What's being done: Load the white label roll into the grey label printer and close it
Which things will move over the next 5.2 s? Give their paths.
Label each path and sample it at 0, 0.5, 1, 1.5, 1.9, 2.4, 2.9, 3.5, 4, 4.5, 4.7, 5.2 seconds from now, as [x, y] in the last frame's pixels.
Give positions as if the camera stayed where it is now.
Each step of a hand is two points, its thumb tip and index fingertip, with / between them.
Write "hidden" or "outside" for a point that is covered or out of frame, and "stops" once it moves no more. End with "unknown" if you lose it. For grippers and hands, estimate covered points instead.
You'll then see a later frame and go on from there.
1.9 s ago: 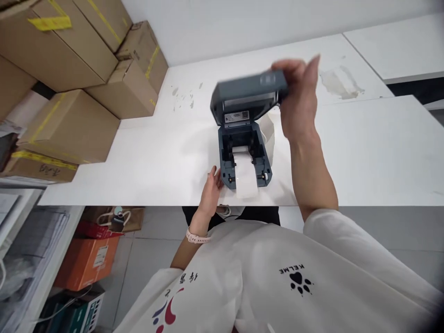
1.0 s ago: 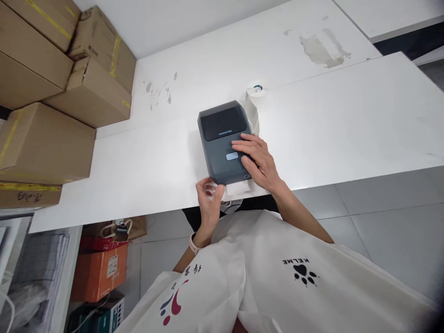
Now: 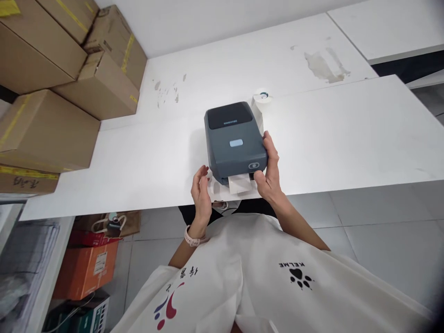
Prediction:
grey label printer: [234, 143] [228, 133] [229, 131] [229, 130] [228, 129] [228, 129] [228, 132] [228, 128] [227, 129] stops
small white label roll: [230, 146] [230, 146] [228, 144] [276, 132] [283, 126] stops
large white label roll: [262, 100] [262, 100] [262, 100] [262, 100] [262, 100] [261, 100] [232, 121] [228, 140] stops
left hand: [204, 175]/[205, 166] [223, 145]/[206, 129] unknown
right hand: [255, 174]/[262, 139] [231, 23]/outside [227, 135]/[220, 137] [274, 143]/[260, 129] [280, 136]/[280, 124] [258, 115]/[257, 101] [234, 144]/[225, 123] [227, 154]/[220, 140] [229, 178]/[219, 165] [229, 179]/[219, 167] stops

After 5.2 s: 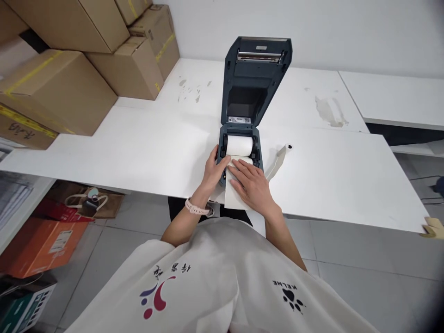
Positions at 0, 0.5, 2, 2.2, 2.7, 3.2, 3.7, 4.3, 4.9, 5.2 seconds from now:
grey label printer: [239, 136] [240, 135] [242, 151] [242, 150] [241, 149] [242, 148] [240, 132] [240, 135] stops
large white label roll: [239, 145] [239, 145] [239, 145] [239, 145] [239, 145] [239, 145] [239, 145] [237, 145] [300, 114] [282, 120]
left hand: [229, 155]/[222, 142] [236, 169]/[220, 149] [232, 188]/[223, 196] [241, 195]/[228, 208] [216, 174]/[217, 173] [225, 174]/[218, 150] [229, 150]/[222, 129] [228, 150]/[217, 127] stops
right hand: [231, 180]/[224, 169] [300, 62]/[290, 47] [258, 170]/[252, 152] [259, 170]/[250, 154] [243, 170]/[240, 163] [263, 173]/[269, 151] [280, 69]/[301, 27] [233, 151]/[225, 130] [283, 136]/[306, 81] [273, 123]/[288, 98]

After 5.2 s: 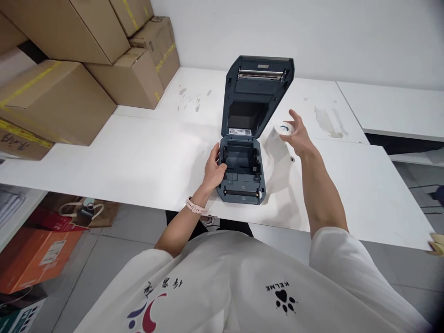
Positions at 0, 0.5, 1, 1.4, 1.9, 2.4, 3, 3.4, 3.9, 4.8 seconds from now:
grey label printer: [241, 149] [242, 148] [241, 148] [242, 147] [241, 148] [241, 148] [242, 150] [244, 167] stops
small white label roll: [291, 160] [291, 160] [260, 149] [236, 159] [238, 162] stops
left hand: [228, 164]/[219, 142] [228, 165]/[219, 143] [228, 165]/[219, 143] [227, 165]/[221, 143] [231, 164]/[221, 145] [234, 163]/[222, 144] [234, 191]/[218, 166] [204, 169]/[210, 165] [238, 181]/[230, 168] [241, 207]/[238, 218]
right hand: [274, 135]/[288, 110] [295, 156]/[298, 133] [260, 161]/[251, 148] [239, 166]/[231, 160] [232, 211]/[230, 184] [236, 204]/[230, 185] [309, 59]/[289, 47] [278, 166]/[264, 169] [252, 181]/[268, 157] [249, 173]/[268, 148]

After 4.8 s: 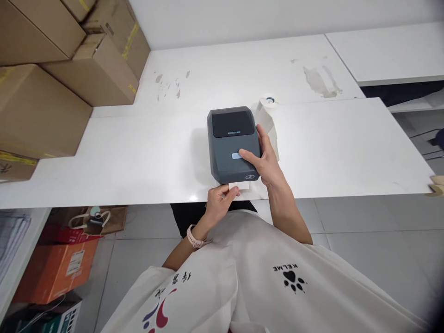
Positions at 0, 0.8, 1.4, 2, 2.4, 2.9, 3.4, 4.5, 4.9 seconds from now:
grey label printer: [234, 145] [234, 144] [231, 127] [231, 126] [229, 126] stops
small white label roll: [230, 143] [230, 143] [230, 143] [230, 143] [230, 142] [286, 129] [285, 130] stops
large white label roll: [268, 105] [268, 105] [268, 105] [268, 105] [268, 105] [268, 105] [268, 105] [231, 132] [228, 138]
left hand: [238, 186]/[238, 198] [206, 169]/[208, 150] [221, 136]/[205, 122] [219, 137]/[205, 125] [216, 150]/[207, 122] [216, 150]/[208, 125] [216, 149]/[211, 125] [217, 149]/[206, 125] [217, 149]/[206, 124]
right hand: [239, 150]/[256, 120] [253, 150]/[255, 122] [275, 41]/[276, 3] [248, 83]/[244, 59] [231, 143]/[226, 143] [282, 140]/[273, 127] [286, 136]/[284, 128] [233, 148]/[222, 132] [223, 153]/[218, 137]

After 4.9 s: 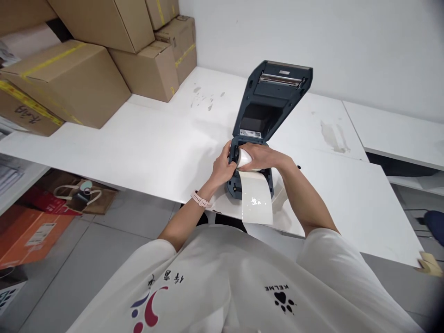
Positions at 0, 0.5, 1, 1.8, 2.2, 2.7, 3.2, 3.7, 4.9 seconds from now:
grey label printer: [250, 148] [251, 149] [255, 152] [255, 165] [255, 159] [254, 160] [254, 160] [255, 159] [253, 144]
left hand: [235, 164]/[231, 140] [235, 162]/[232, 140] [232, 158]/[225, 147] [247, 177]/[240, 164] [245, 167]/[242, 159] [236, 191]/[227, 191] [234, 192]/[226, 206] [230, 162]/[231, 151] [235, 157]/[234, 146]
right hand: [240, 169]/[238, 154] [297, 97]/[311, 76] [326, 126]/[299, 113] [263, 184]/[268, 168] [260, 175]/[268, 164] [261, 175]/[266, 164] [256, 165]/[278, 145] [274, 171]/[277, 159] [290, 105]/[310, 80]

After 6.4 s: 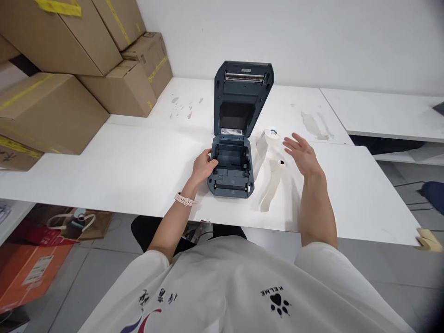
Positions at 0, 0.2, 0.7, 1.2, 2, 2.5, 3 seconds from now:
grey label printer: [232, 147] [232, 147] [232, 147] [231, 146] [232, 147] [231, 149] [231, 162]
small white label roll: [280, 164] [281, 164] [233, 154] [227, 160] [230, 162] [229, 163] hidden
left hand: [215, 163]/[215, 151] [215, 163]/[215, 150] [215, 162]/[214, 150] [217, 161]/[213, 150] [223, 160]/[218, 151] [211, 170]/[216, 164] [211, 167]/[208, 160]
right hand: [282, 151]/[287, 136] [278, 173]/[275, 161] [235, 159]/[226, 153] [230, 173]/[222, 169] [226, 197]/[218, 182] [312, 46]/[275, 55] [242, 169]/[237, 170]

